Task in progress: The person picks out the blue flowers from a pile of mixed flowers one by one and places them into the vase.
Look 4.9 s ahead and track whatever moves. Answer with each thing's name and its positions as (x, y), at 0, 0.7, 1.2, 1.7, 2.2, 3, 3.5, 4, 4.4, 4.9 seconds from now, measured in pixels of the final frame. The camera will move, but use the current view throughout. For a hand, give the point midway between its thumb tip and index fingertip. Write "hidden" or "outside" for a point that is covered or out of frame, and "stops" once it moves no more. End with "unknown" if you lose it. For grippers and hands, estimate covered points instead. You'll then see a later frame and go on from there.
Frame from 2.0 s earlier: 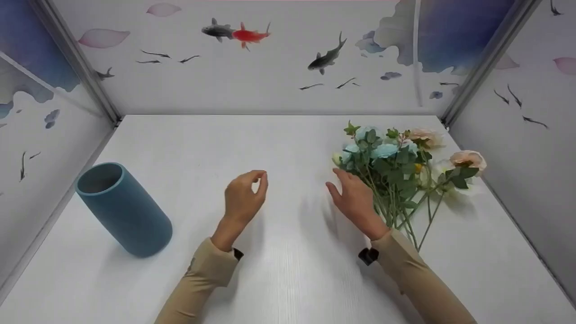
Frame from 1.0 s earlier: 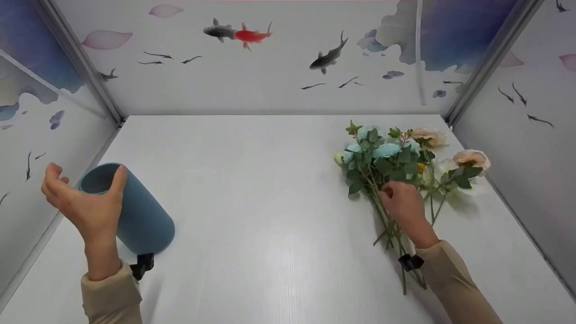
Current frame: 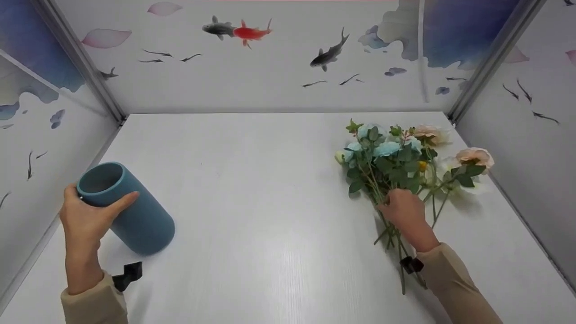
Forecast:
teal ceramic vase: (130, 211) (131, 209) (141, 203) (144, 202) (144, 201) (163, 195) (170, 193) (186, 188) (198, 185) (211, 183)
blue flower stem: (373, 167) (373, 166) (372, 166) (375, 159) (373, 150) (370, 143) (365, 133) (360, 130) (356, 129) (350, 128)
left hand: (115, 189) (118, 188) (131, 182) (133, 180) (136, 180) (157, 173) (165, 170) (184, 166) (196, 164) (211, 163)
right hand: (388, 209) (390, 205) (384, 204) (390, 193) (388, 182) (377, 178) (369, 169) (362, 167) (358, 167) (351, 169)

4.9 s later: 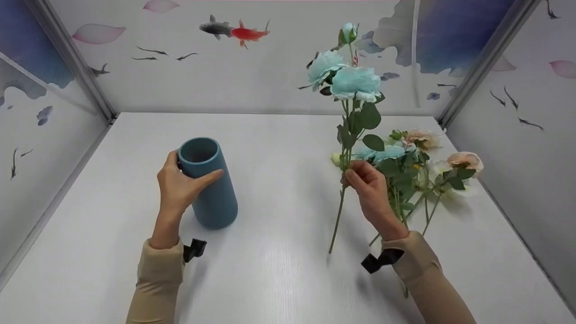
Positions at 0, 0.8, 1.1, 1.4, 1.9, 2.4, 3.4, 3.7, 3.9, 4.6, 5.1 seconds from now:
teal ceramic vase: (209, 184) (230, 182) (236, 182) stops
blue flower stem: (348, 131) (342, 128) (341, 125) (337, 120) (328, 115) (322, 115) (310, 120) (323, 123) (312, 110) (216, 28) (207, 26)
left hand: (209, 163) (233, 160) (240, 161) (237, 159) (271, 176) (306, 187) (302, 192) (302, 192) (294, 181) (235, 107) (228, 99)
right hand: (349, 171) (342, 170) (339, 168) (334, 163) (323, 159) (317, 160) (309, 165) (325, 173) (341, 181) (364, 197) (364, 199)

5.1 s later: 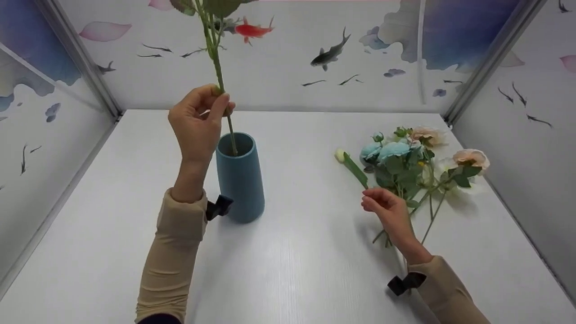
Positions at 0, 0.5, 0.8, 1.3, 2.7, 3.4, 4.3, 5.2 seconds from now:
blue flower stem: (211, 22) (213, 42) (212, 54) (195, 70) (200, 87) (212, 89) (221, 106) (221, 106)
left hand: (232, 96) (231, 115) (230, 125) (227, 132) (236, 147) (240, 150) (246, 155) (282, 174)
right hand: (367, 196) (365, 197) (368, 197) (383, 201) (410, 227) (405, 240) (406, 241) (404, 235)

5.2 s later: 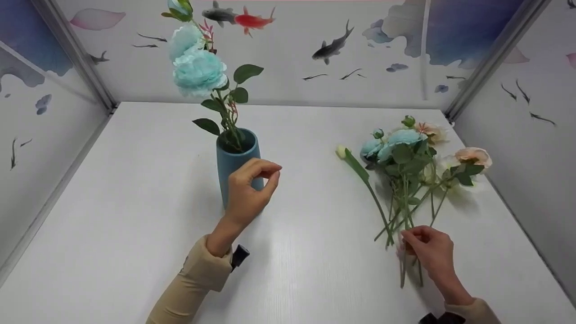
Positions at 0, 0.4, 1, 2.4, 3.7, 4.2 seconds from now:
blue flower stem: (404, 167) (401, 161) (370, 149) (336, 134) (326, 137) (315, 138)
left hand: (285, 172) (288, 174) (293, 175) (331, 183) (332, 185) (319, 182)
right hand: (406, 233) (399, 228) (370, 218) (337, 214) (325, 215) (333, 211)

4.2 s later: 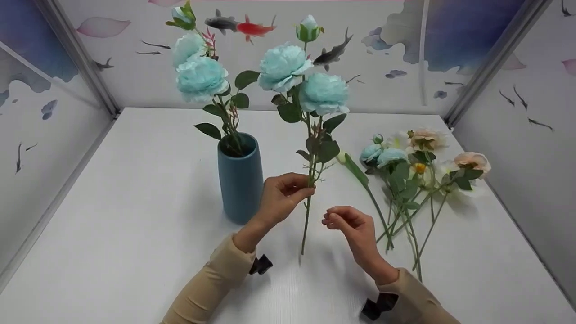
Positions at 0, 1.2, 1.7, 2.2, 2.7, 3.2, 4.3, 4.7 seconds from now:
blue flower stem: (315, 142) (235, 47) (207, 26) (201, 34) (204, 26) (209, 35) (213, 83) (219, 91)
left hand: (319, 186) (253, 99) (232, 71) (224, 75) (225, 68) (228, 80) (234, 127) (239, 138)
right hand: (333, 215) (352, 217) (376, 217) (408, 221) (427, 225) (432, 230) (414, 225) (411, 218)

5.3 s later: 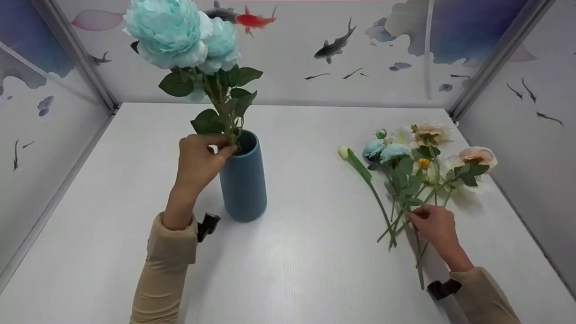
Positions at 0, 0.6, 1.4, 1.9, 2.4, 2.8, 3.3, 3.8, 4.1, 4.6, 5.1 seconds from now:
blue flower stem: (217, 95) (213, 97) (209, 110) (216, 128) stops
blue flower stem: (404, 181) (405, 182) (407, 179) (410, 173) (410, 159) (393, 149) (360, 144) (343, 141) (337, 142) (335, 141) (327, 134)
left hand: (239, 146) (241, 153) (241, 147) (234, 147) (286, 181) (320, 185) (342, 188) (348, 194) (345, 193) (340, 189) (331, 183)
right hand: (410, 216) (411, 223) (413, 220) (416, 215) (413, 206) (395, 202) (364, 203) (343, 199) (339, 199) stops

